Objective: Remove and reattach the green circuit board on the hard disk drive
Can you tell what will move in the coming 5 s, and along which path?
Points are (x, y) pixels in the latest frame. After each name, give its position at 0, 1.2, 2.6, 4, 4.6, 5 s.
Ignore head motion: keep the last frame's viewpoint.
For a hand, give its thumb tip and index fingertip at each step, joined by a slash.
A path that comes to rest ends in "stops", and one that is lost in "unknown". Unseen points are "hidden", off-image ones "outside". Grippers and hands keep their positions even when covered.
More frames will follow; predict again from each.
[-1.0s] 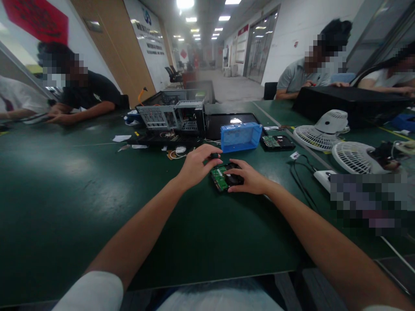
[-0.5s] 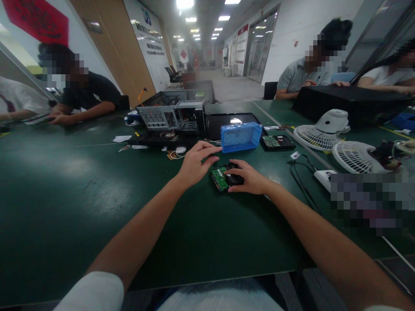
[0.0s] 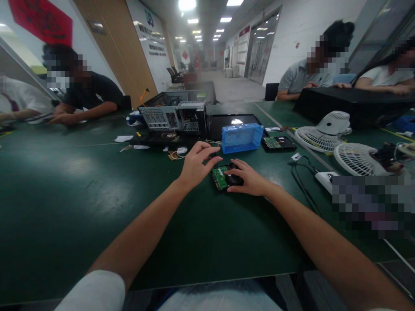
left hand: (219, 158)/(220, 148) (221, 158)/(217, 151) (213, 153)/(220, 147) (220, 157)/(216, 152) (212, 152)/(220, 149) (214, 154)/(221, 149)

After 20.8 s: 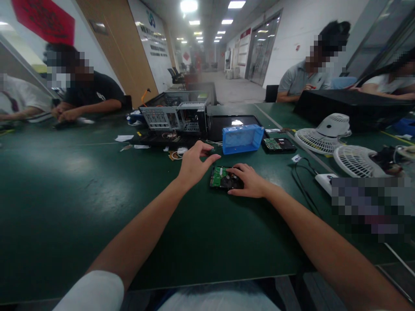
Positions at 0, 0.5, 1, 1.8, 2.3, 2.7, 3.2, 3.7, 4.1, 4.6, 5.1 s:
small dark screwdriver: (213, 156) (214, 158) (213, 159) (212, 158) (213, 157) (213, 158) (212, 158) (212, 158) (213, 156) (183, 143) (183, 156)
left hand: (218, 156)/(212, 149) (216, 156)/(219, 149) (215, 154)/(215, 148) (218, 158)/(216, 150) (219, 158)/(222, 150) (216, 157)/(222, 145) (214, 156)/(219, 148) (215, 155)/(218, 148) (217, 158)/(215, 148) (187, 144)/(191, 136) (170, 161)/(170, 163)

